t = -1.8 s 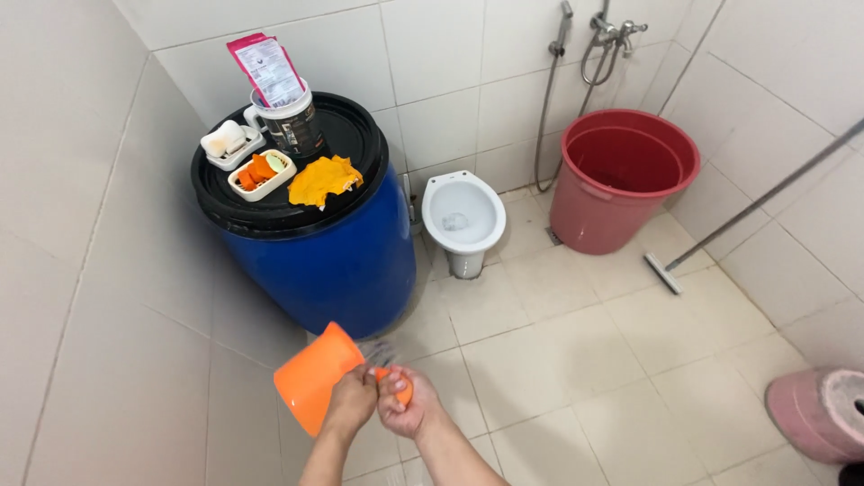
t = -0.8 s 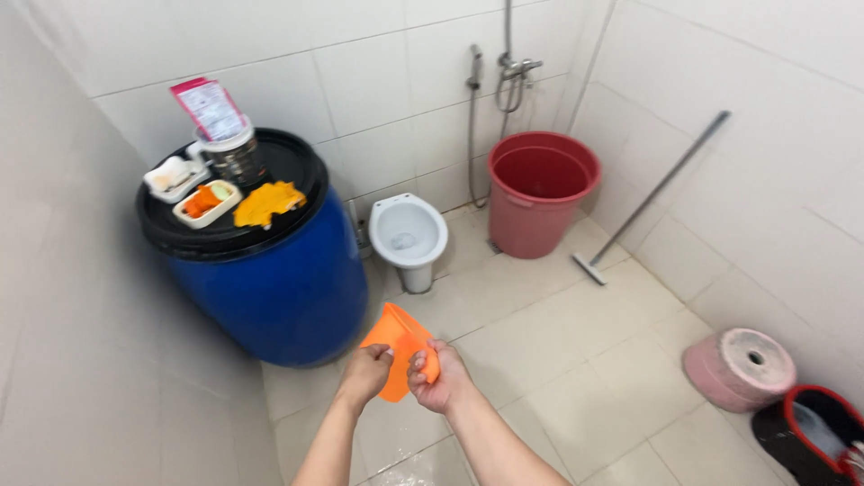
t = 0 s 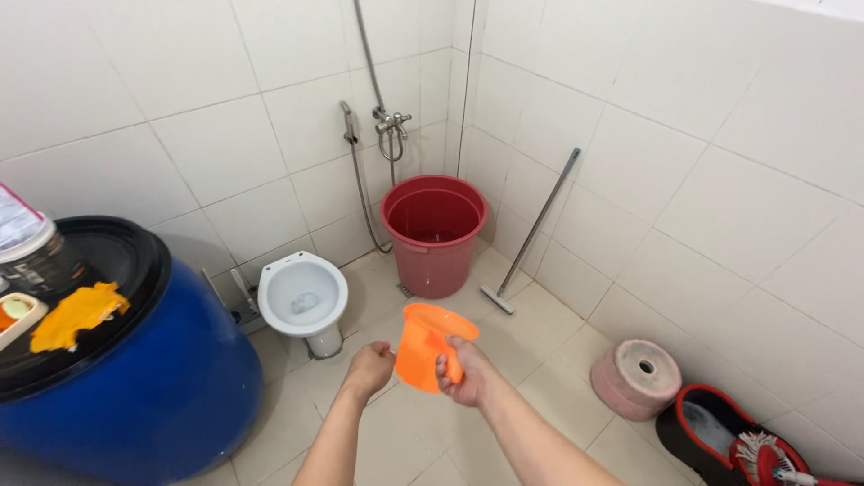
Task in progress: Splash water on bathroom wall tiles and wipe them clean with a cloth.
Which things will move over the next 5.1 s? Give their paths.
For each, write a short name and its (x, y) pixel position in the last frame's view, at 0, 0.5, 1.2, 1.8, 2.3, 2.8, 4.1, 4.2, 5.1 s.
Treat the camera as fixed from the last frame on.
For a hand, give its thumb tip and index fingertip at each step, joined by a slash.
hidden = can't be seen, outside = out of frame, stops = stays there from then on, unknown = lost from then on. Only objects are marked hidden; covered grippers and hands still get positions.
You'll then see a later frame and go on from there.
orange plastic water dipper: (432, 347) (449, 255) (429, 208) (442, 198) (444, 196) (404, 207) (205, 213) (196, 207) (159, 219)
gray long-handled floor squeegee: (536, 227) (536, 227) (536, 227) (529, 232) (533, 221) (483, 198) (261, 236) (251, 238) (230, 256)
left hand: (392, 351)/(386, 345) (374, 298)/(368, 293) (431, 224)/(435, 239) (452, 213)/(455, 224) (456, 209)/(458, 220) (418, 219)/(420, 228) (224, 228)/(230, 238) (214, 223)/(223, 231) (182, 226)/(193, 233)
right hand: (449, 336)/(441, 348) (463, 255)/(457, 266) (438, 215)/(432, 232) (541, 211)/(539, 220) (545, 197)/(546, 205) (458, 191)/(468, 198) (250, 217)/(256, 227) (247, 220)/(253, 228) (214, 243)/(223, 247)

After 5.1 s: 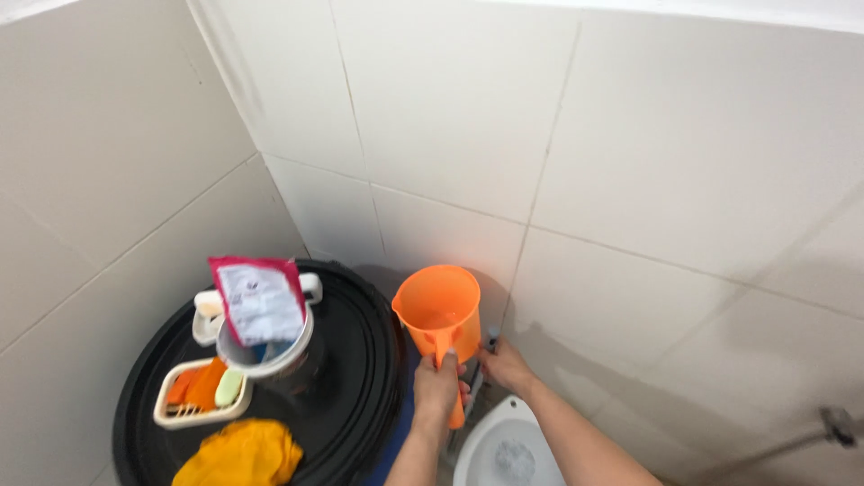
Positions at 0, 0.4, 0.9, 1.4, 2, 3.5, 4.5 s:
orange plastic water dipper: (440, 315) (429, 299) (431, 310) (466, 333) outside outside outside
gray long-handled floor squeegee: (475, 389) (477, 347) (479, 337) (474, 332) stops
left hand: (451, 349)/(457, 356) (445, 329)/(447, 337) (450, 342)/(449, 352) (477, 378)/(471, 383) outside outside outside
right hand: (476, 346)/(482, 349) (474, 319)/(475, 321) (474, 307)/(495, 311) (490, 361)/(484, 396) outside outside outside

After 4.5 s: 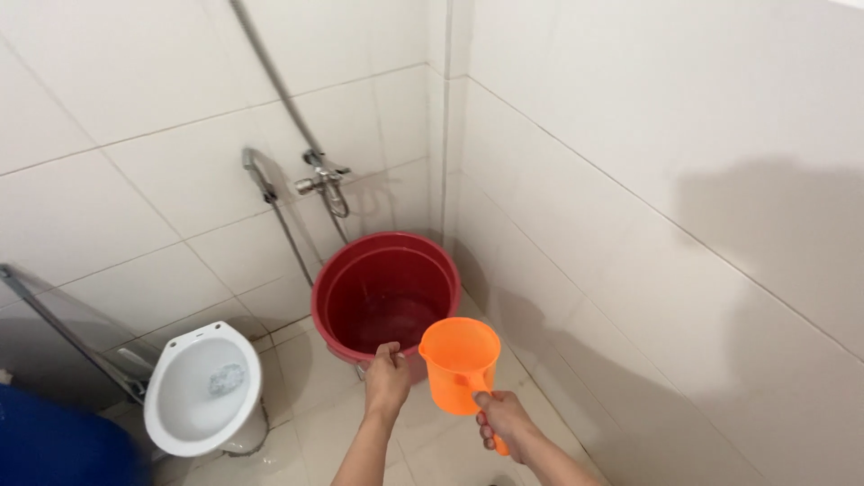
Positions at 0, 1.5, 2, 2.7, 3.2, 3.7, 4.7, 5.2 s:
orange plastic water dipper: (460, 364) (499, 332) (483, 429) outside outside outside outside outside
left hand: (399, 353)/(395, 345) (429, 337)/(417, 330) (393, 457)/(378, 448) outside outside outside outside outside
right hand: (476, 396)/(476, 406) (499, 306)/(499, 316) (484, 409)/(482, 423) outside outside outside outside outside

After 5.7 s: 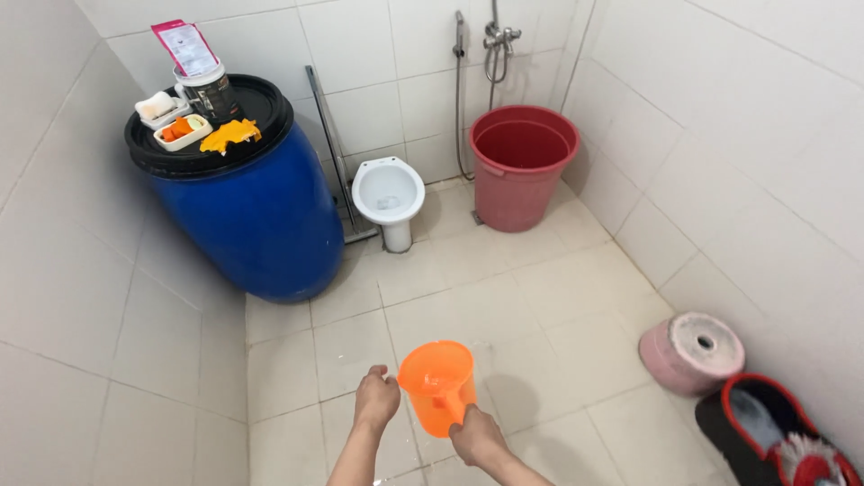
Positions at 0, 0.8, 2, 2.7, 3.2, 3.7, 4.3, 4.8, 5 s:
orange plastic water dipper: (439, 386) (359, 369) (381, 320) (442, 235) (478, 172) (506, 144) (517, 163) (522, 202) (501, 201)
left hand: (389, 378)/(382, 368) (337, 338)/(334, 331) (336, 306)/(338, 300) (408, 220)/(406, 217) (426, 194)/(421, 190) (437, 175)/(435, 173) (465, 159)/(462, 157) (451, 161)/(446, 159) (445, 167)/(441, 163)
right hand: (456, 430)/(467, 424) (401, 356)/(400, 362) (425, 317)/(424, 322) (466, 228)/(464, 235) (497, 177)/(496, 180) (510, 151)/(508, 160) (514, 177)/(517, 184) (519, 220)/(519, 221) (506, 210)/(508, 214)

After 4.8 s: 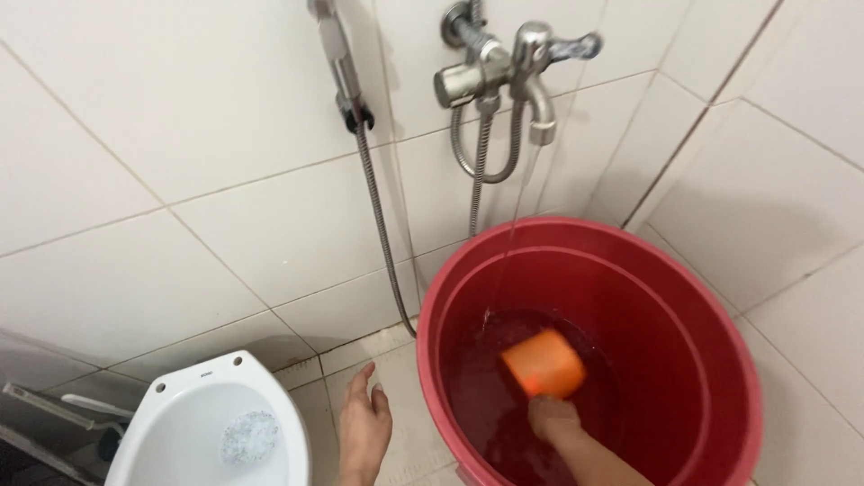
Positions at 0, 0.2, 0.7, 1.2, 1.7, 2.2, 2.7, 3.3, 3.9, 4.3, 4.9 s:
orange plastic water dipper: (544, 364) (503, 365) (489, 338) (246, 434) (209, 459) outside outside hidden hidden hidden hidden
left hand: (376, 387)/(368, 365) (369, 381)/(362, 358) (328, 382)/(324, 358) (206, 408)/(204, 380) (180, 418)/(191, 389) outside outside unknown
right hand: (538, 412)/(539, 406) (514, 388)/(516, 397) (496, 404)/(504, 409) (296, 446)/(314, 482) outside outside unknown

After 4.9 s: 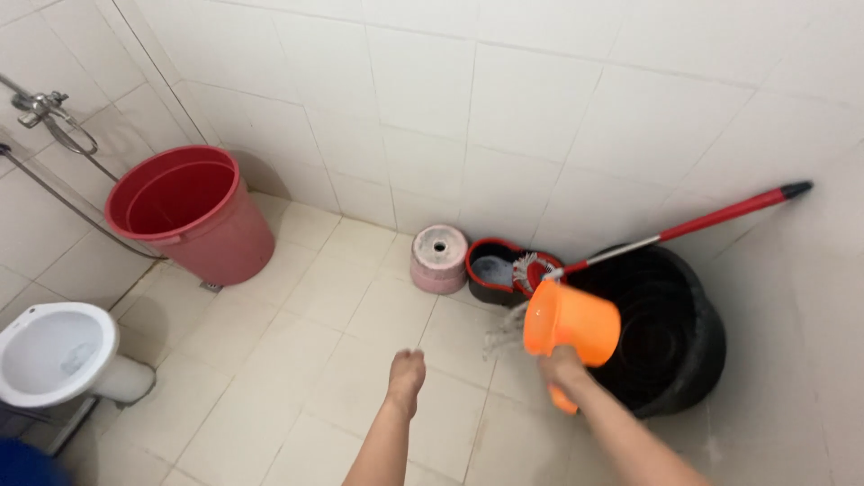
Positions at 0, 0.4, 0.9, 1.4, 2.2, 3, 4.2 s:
orange plastic water dipper: (572, 324) (541, 293) (542, 275) (524, 208) (440, 328) (190, 455) (84, 281)
left hand: (419, 352)/(411, 351) (406, 316)/(398, 317) (411, 326)/(401, 326) (417, 328)/(403, 319) (333, 446)/(334, 419) outside (26, 348)/(28, 339)
right hand: (542, 359)/(546, 357) (537, 312)/(531, 321) (530, 321)/(539, 313) (533, 277)/(538, 257) (456, 358)/(458, 365) (219, 459)/(226, 466) (84, 274)/(95, 281)

